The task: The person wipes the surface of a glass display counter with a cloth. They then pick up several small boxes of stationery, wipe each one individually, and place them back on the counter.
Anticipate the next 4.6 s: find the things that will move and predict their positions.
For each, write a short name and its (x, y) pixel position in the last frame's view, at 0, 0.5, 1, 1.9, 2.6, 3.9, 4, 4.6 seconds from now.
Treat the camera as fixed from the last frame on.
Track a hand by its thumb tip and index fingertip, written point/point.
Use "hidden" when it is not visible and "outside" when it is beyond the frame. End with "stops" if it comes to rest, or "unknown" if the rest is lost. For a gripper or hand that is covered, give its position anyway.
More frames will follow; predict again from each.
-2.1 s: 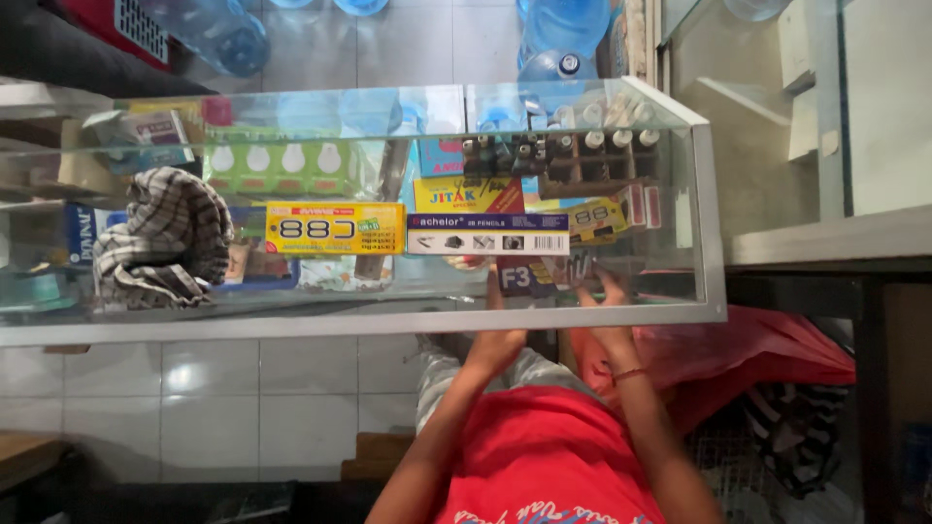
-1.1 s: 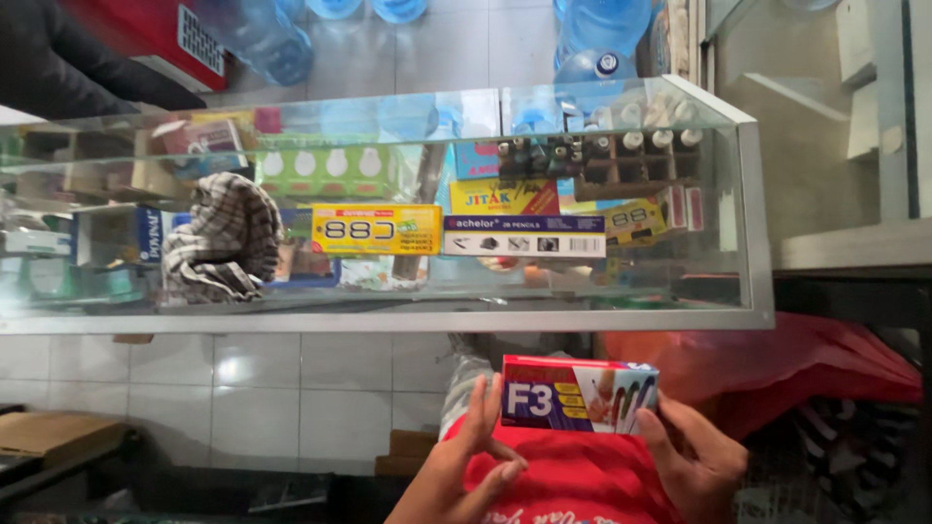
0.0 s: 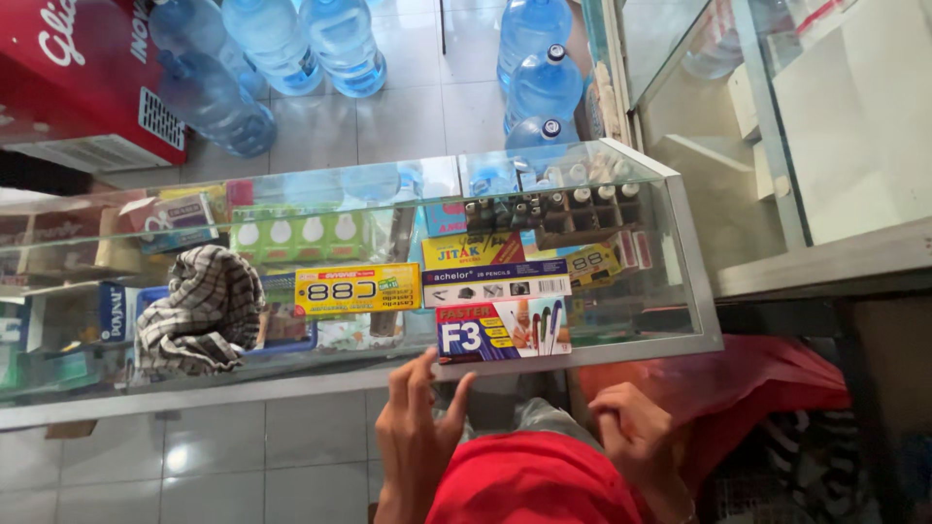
yellow C88 box: (587, 265) (587, 265) (585, 263) (609, 329) (460, 427) (359, 342) stops
left hand: (468, 380)/(435, 352) (554, 439)/(547, 429) (582, 423)/(578, 404) (539, 401)/(518, 373) (393, 444)/(377, 398) (354, 438)/(344, 432) (399, 449)/(395, 436) (505, 425)/(506, 406)
right hand: (604, 397)/(600, 393) (601, 326)/(612, 308) (593, 277)/(584, 294) (611, 351)/(601, 347) (522, 471)/(541, 400) (545, 416)/(566, 379) (575, 392)/(598, 359) (582, 279)/(587, 289)

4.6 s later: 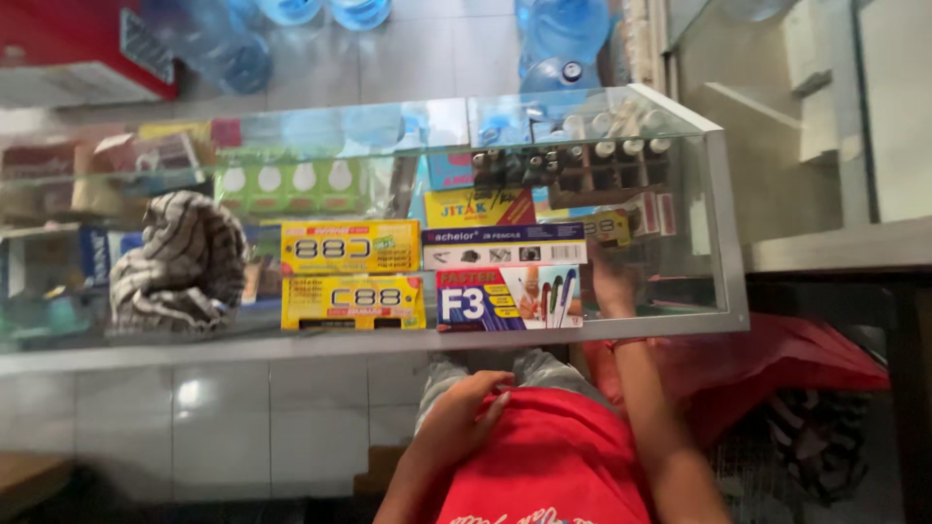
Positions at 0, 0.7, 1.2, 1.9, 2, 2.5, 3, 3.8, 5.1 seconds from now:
yellow C88 box: (601, 229) (616, 288) (581, 410) (529, 250) (515, 211) (507, 201) stops
yellow C88 box: hidden (606, 239) (606, 239) (606, 239) (606, 239) (606, 239) (606, 239) (603, 251) (580, 338)
left hand: (504, 400)/(507, 380) (495, 411)/(485, 379) (517, 426)/(512, 409) (441, 280)/(429, 231) (443, 232)/(425, 185) (476, 218)/(437, 184) (493, 381)/(476, 346) (565, 326)/(562, 315) (546, 361)/(536, 347)
right hand: (595, 247)/(598, 258) (621, 302)/(606, 296) (609, 429)/(604, 412) (595, 273)/(615, 217) (582, 225)/(599, 175) (558, 200)/(568, 163) (672, 372)/(654, 372) (599, 282)/(615, 271) (629, 334)/(628, 326)

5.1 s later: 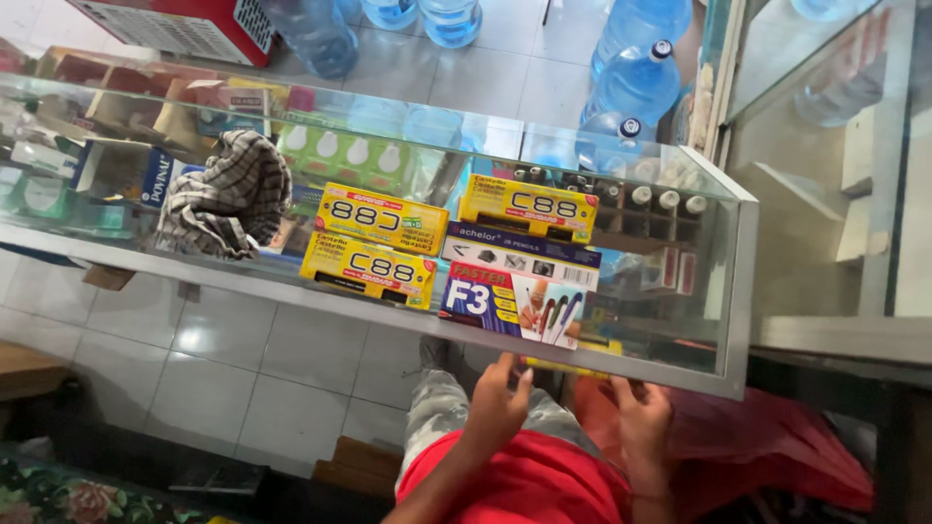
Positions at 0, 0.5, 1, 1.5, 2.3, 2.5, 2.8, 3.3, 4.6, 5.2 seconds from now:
yellow C88 box: (568, 361) (514, 431) (401, 251) (402, 159) (402, 179) stops
left hand: (529, 375)/(523, 358) (447, 445)/(443, 416) (282, 258)/(280, 216) (320, 168)/(335, 143) (341, 185)/(355, 146) (352, 201)/(354, 144) (392, 262)/(399, 178) (392, 283)/(374, 220) (546, 416)/(551, 399) (611, 376)/(614, 360)
right hand: (619, 375)/(620, 367) (579, 459)/(582, 431) (475, 309)/(502, 271) (429, 178)/(449, 152) (414, 193)/(418, 160) (475, 252)/(501, 214) (508, 288)/(572, 250) (603, 385)/(607, 372) (618, 310)/(689, 281) (619, 308)/(691, 278)

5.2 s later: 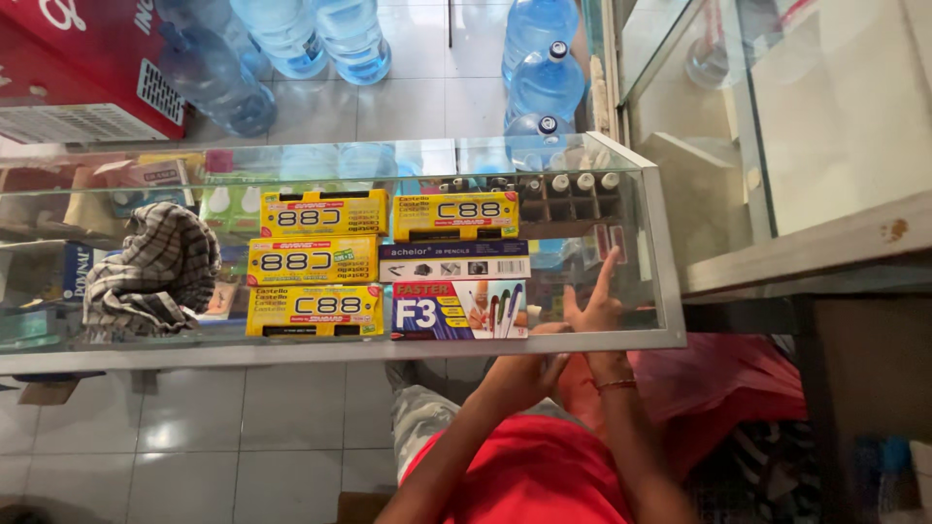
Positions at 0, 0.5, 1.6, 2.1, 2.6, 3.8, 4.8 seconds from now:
green light bulb box: hidden hidden hidden hidden hidden (274, 296) (387, 474)
left hand: (568, 354)/(568, 338) (547, 364)/(543, 355) (520, 370)/(515, 359) (475, 384)/(471, 364) (350, 404)/(354, 386) (294, 386)/(305, 364) (346, 490)/(375, 434)
right hand: (566, 290)/(621, 246) (582, 269)/(600, 253) (591, 260)/(611, 249) (589, 258)/(604, 247) (562, 279)/(575, 275) (282, 317)/(283, 280) (382, 504)/(435, 444)

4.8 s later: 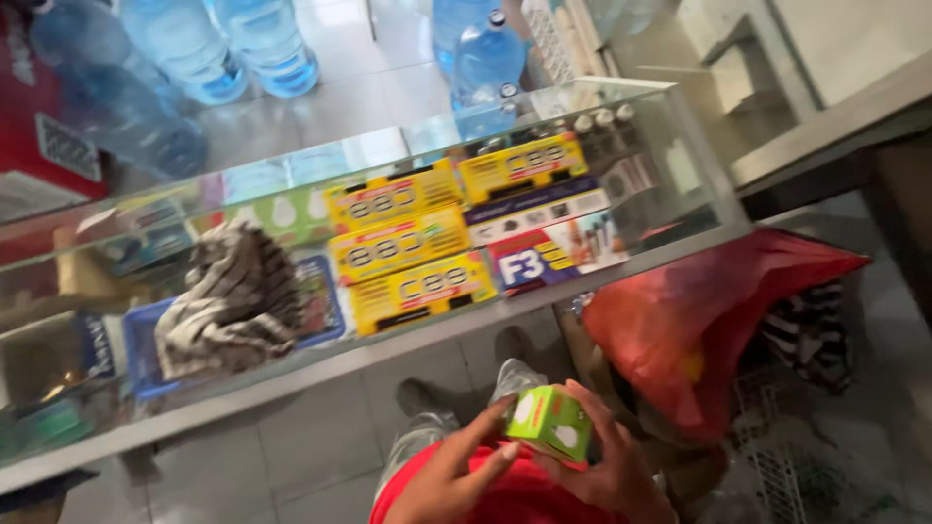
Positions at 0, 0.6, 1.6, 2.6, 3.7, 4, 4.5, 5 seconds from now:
green light bulb box: (550, 422) (657, 138) (620, 117) (612, 127) stops
black and white checkered cloth: (230, 303) (230, 303) (230, 303) (230, 303) (230, 303) (230, 303) (230, 303) (382, 445)
left hand: (515, 451)/(514, 394) (644, 355)/(638, 310) (554, 367)/(545, 340) (384, 413)/(375, 379) (406, 391)/(406, 365) (424, 384)/(424, 360) (257, 368)/(184, 326) (361, 494)/(340, 425)
right hand: (545, 455)/(580, 383) (633, 178)/(695, 106) (600, 171)/(676, 89) (411, 346)/(420, 322) (429, 333)/(457, 307) (423, 324)/(437, 307) (397, 483)/(378, 434) (362, 512)/(338, 423)

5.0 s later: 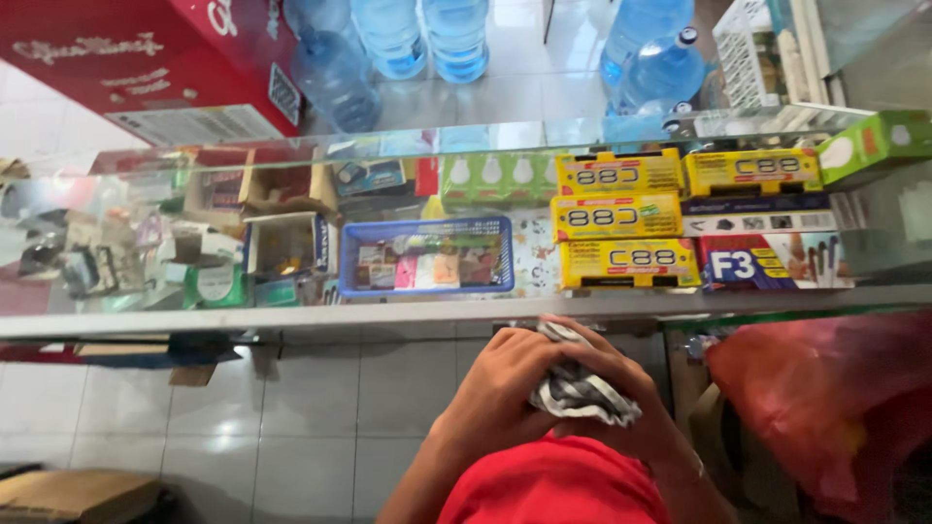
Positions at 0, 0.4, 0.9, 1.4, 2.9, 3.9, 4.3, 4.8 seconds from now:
yellow C88 box: (628, 263) (629, 266) (542, 272) (413, 263) (418, 292) (408, 266) (389, 274) (425, 259)
black and white checkered cloth: (582, 381) (756, 391) (742, 337) (482, 273) (459, 332) (455, 237) (405, 262) (378, 278)
left hand: (570, 413)/(574, 345) (598, 317)/(601, 268) (502, 317)/(505, 281) (355, 297)/(325, 235) (339, 266)/(332, 247) (351, 298)/(333, 245) (349, 300)/(335, 240) (346, 298)/(340, 249)
right hand: (564, 430)/(567, 345) (745, 386)/(766, 351) (756, 316)/(768, 280) (465, 299)/(458, 242) (445, 323)/(465, 263) (427, 258)/(426, 206) (375, 290)/(359, 238) (350, 297)/(332, 248)

